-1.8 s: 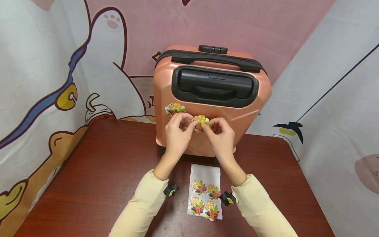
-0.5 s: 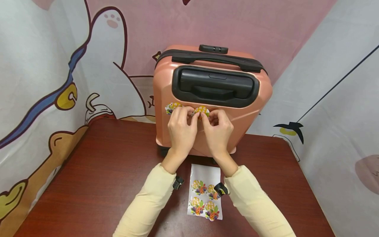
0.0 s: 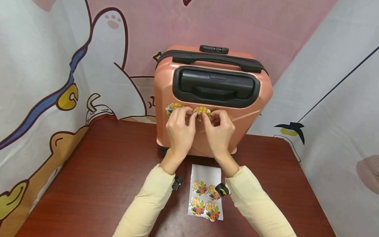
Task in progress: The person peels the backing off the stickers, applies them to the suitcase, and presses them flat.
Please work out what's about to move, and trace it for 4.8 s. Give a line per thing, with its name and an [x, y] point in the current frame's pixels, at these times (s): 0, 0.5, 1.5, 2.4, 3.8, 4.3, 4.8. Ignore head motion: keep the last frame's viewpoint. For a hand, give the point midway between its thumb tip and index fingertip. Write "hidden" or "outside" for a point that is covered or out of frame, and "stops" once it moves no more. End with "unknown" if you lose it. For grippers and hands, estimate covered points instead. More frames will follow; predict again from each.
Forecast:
left hand: [198, 111] [192, 112] [195, 118] stops
right hand: [212, 114] [219, 116] [210, 115] [207, 109] [210, 117] [215, 115] [219, 111]

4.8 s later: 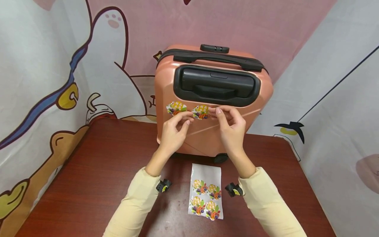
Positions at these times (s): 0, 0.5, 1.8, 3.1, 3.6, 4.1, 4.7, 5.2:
left hand: [196, 117] [196, 118] [196, 121] [200, 156] [195, 170] [194, 178] stops
right hand: [220, 110] [220, 113] [223, 117] [219, 155] [225, 172] [229, 181] stops

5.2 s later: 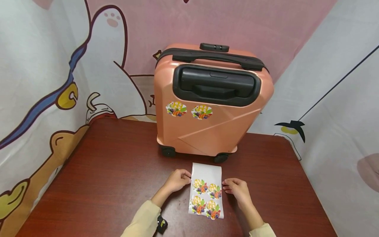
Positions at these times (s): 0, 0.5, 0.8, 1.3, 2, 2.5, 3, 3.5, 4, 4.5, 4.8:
left hand: [194, 180] [194, 180] [195, 179] [198, 177] [199, 175] [199, 175] [200, 176] [201, 176] [202, 174] stops
right hand: [229, 182] [227, 180] [227, 181] [225, 182] [226, 180] [219, 175] [214, 178] [213, 179] [213, 180] stops

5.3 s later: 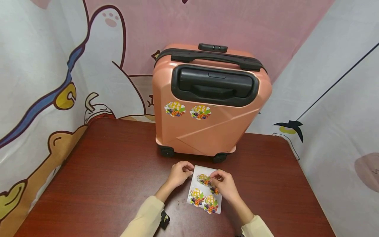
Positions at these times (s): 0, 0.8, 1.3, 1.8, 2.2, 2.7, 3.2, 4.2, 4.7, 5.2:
colorful fruit sticker: [204, 180] [200, 168] [198, 162] [191, 147] [186, 140] [181, 136] [177, 131] [173, 125] stops
left hand: [197, 171] [197, 168] [195, 162] [190, 148] [185, 140] [180, 136] [176, 131] [173, 126] stops
right hand: [215, 181] [210, 168] [209, 164] [201, 148] [195, 142] [189, 137] [185, 132] [182, 127] stops

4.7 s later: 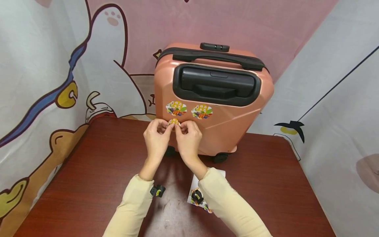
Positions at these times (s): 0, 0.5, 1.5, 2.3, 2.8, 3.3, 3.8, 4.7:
left hand: [174, 124] [174, 123] [173, 123] [164, 123] [169, 126] stops
right hand: [183, 126] [182, 125] [183, 125] [190, 128] [189, 131] [183, 132] [179, 125] [176, 130]

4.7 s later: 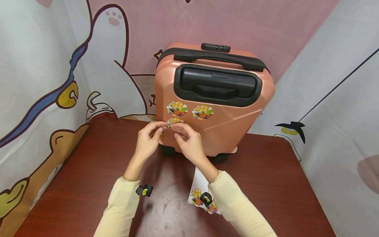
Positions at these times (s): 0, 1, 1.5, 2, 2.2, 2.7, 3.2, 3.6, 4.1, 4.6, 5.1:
right hand: [177, 130] [177, 134] [177, 124] [176, 134] [176, 127] [177, 134] [179, 127] [181, 130] [184, 133] [187, 128] [189, 127]

